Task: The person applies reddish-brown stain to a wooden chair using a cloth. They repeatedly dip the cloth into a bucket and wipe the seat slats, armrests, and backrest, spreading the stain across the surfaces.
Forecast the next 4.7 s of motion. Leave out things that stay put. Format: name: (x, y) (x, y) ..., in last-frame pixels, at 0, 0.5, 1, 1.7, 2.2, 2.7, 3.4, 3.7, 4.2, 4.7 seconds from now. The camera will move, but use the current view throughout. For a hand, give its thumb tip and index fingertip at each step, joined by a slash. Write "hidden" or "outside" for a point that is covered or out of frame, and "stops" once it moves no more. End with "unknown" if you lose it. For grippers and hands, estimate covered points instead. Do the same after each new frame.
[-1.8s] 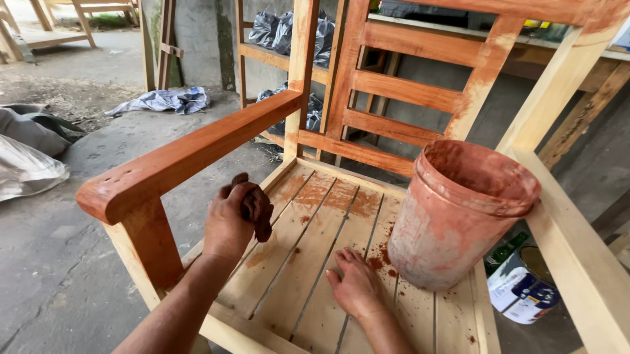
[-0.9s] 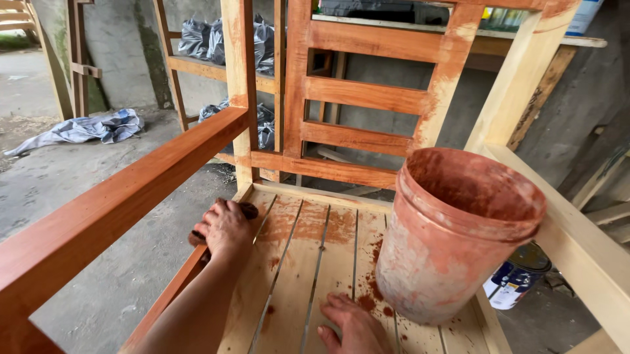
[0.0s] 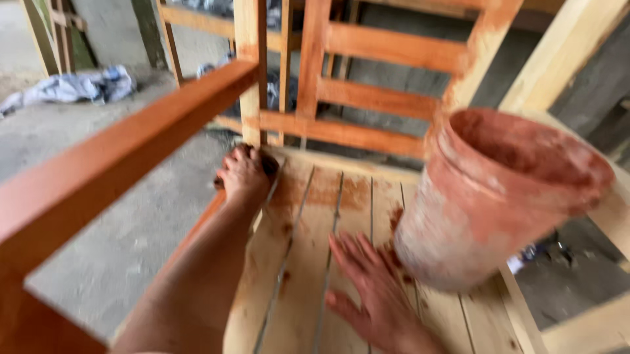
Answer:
brown staining cloth: (251, 167) (182, 262) (158, 300) (238, 280) (282, 180) (283, 174) (218, 298) (218, 301) (278, 186) (286, 170)
left hand: (268, 168)/(252, 150) (199, 265)/(186, 242) (167, 312)/(166, 285) (281, 327)/(266, 260) (305, 194)/(293, 171) (290, 185)/(286, 172) (238, 338)/(222, 299) (245, 335)/(227, 280) (289, 200)/(281, 183) (291, 176)/(288, 169)
right hand: (326, 296)/(335, 238) (324, 292)/(329, 256) (322, 291)/(329, 275) (314, 237)/(334, 197) (315, 242)/(338, 206) (302, 255)/(323, 219) (304, 255)/(320, 222) (311, 256)/(327, 227) (307, 263)/(324, 238) (308, 270)/(325, 243)

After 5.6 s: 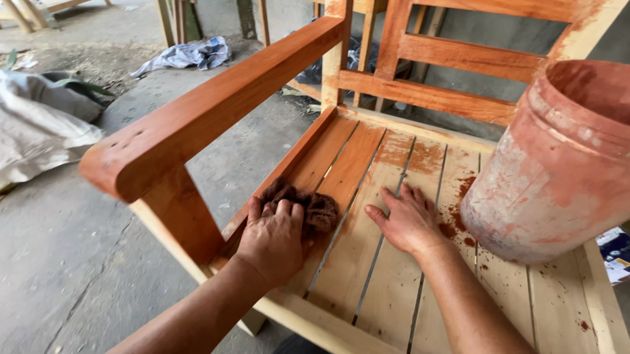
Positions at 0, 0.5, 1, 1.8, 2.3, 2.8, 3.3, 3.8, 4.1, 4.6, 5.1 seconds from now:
brown staining cloth: (298, 211) (288, 233) (268, 219) (305, 191) (297, 210) (288, 216) (318, 254) (299, 236) (300, 241) (336, 260) (334, 258)
left hand: (310, 241)/(292, 215) (312, 251)/(298, 238) (266, 218)/(259, 201) (293, 195)/(307, 189) (275, 223)/(284, 201) (285, 266)/(260, 246) (370, 325)/(373, 310) (287, 261)/(255, 260) (280, 269)/(262, 265) (372, 338)/(377, 327) (259, 265)/(283, 253)

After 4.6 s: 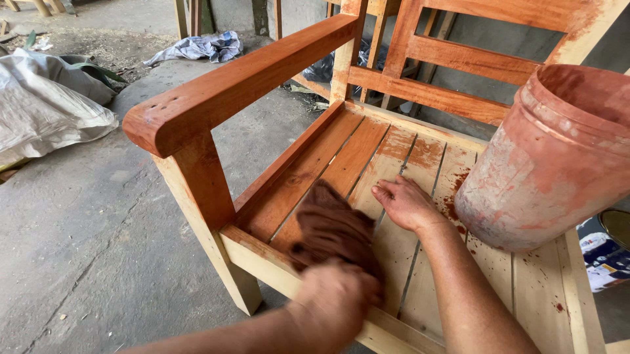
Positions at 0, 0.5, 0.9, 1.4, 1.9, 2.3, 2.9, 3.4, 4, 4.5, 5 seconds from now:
brown staining cloth: (335, 238) (332, 238) (344, 249) (341, 249) (337, 249) (400, 274) (399, 282) (487, 330) (480, 326) (452, 305) (487, 320)
left hand: (363, 308)/(368, 299) (264, 239)/(286, 230) (317, 307)/(338, 277) (317, 314)/(336, 288) (268, 297)/(289, 266) outside outside/(389, 341) outside outside outside/(426, 353) outside
right hand: (375, 190)/(382, 180) (374, 191)/(381, 182) (371, 192)/(380, 180) (372, 194)/(381, 180) (373, 193)/(381, 181) (377, 199)/(385, 191) (445, 230)/(448, 225) (489, 237)/(492, 222) (491, 234)/(484, 227) (492, 227)/(480, 225) (484, 226)/(473, 225)

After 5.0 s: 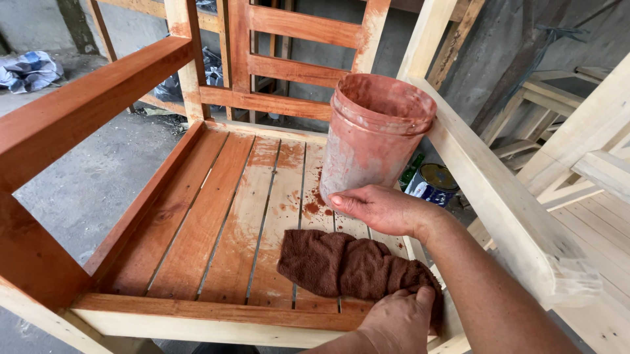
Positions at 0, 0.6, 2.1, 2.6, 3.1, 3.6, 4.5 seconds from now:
brown staining cloth: (359, 270) (326, 269) (252, 177) (237, 224) (257, 160) (263, 149) (219, 249)
left hand: (425, 343)/(423, 297) (274, 302)/(277, 289) (283, 181)/(274, 160) (259, 258)/(265, 218) (272, 167)/(275, 153) (277, 152)/(277, 143) (235, 260)/(239, 241)
right hand: (332, 202)/(331, 203) (340, 206)/(334, 203) (344, 208)/(344, 206) (308, 227)/(307, 214) (295, 249)/(310, 224) (297, 250)/(311, 226) (292, 247)/(308, 220)

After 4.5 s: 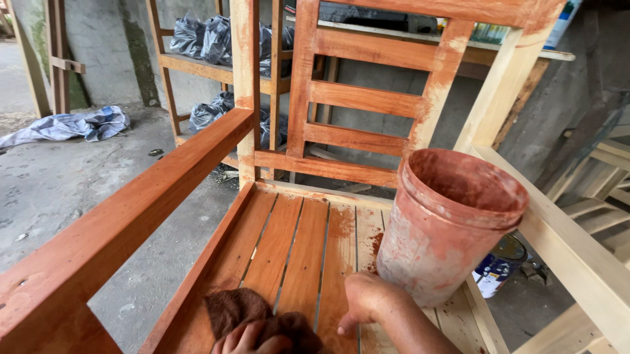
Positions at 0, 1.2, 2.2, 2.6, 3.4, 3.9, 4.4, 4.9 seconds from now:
brown staining cloth: (264, 326) (307, 209) (269, 202) (294, 206) (279, 204) (310, 246) (334, 244) (348, 215)
left hand: (281, 341)/(285, 318) (331, 215)/(321, 197) (282, 194)/(282, 187) (311, 201)/(311, 193) (293, 201)/(297, 193) (327, 262)/(331, 251) (350, 250)/(358, 237) (364, 213)/(369, 207)
right hand: (346, 333)/(361, 297) (336, 311)/(355, 280) (336, 310)/(351, 279) (335, 309)/(350, 277) (336, 309)/(353, 275) (332, 310)/(349, 276) (381, 327)/(378, 324) (372, 328)/(373, 326)

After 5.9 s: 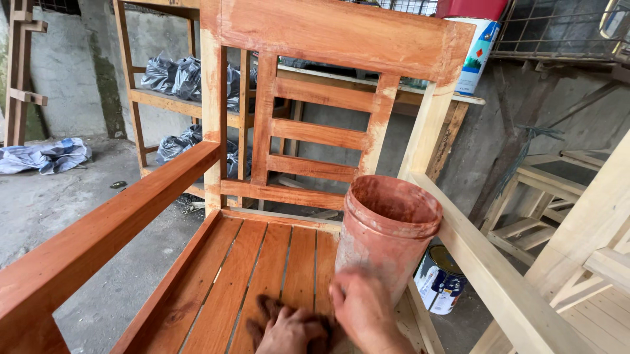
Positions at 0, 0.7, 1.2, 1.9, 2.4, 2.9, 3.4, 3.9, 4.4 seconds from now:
brown staining cloth: (290, 325) (297, 268) (271, 328) (292, 240) (291, 262) outside (270, 286) (274, 236) (254, 269)
left hand: (316, 346)/(326, 336) (316, 273)/(323, 264) (314, 336)/(318, 325) (307, 232)/(310, 227) (303, 269)/(310, 263) outside (274, 279)/(286, 276) (284, 224)/(289, 223) (265, 275)/(270, 273)
right hand: (333, 289)/(337, 288) (373, 253)/(379, 218) (372, 249)/(378, 220) (372, 253)/(379, 224) (369, 241)/(377, 219) (367, 244)/(375, 217) (370, 245)/(378, 213) (369, 251)/(379, 224) (371, 238)/(373, 221)

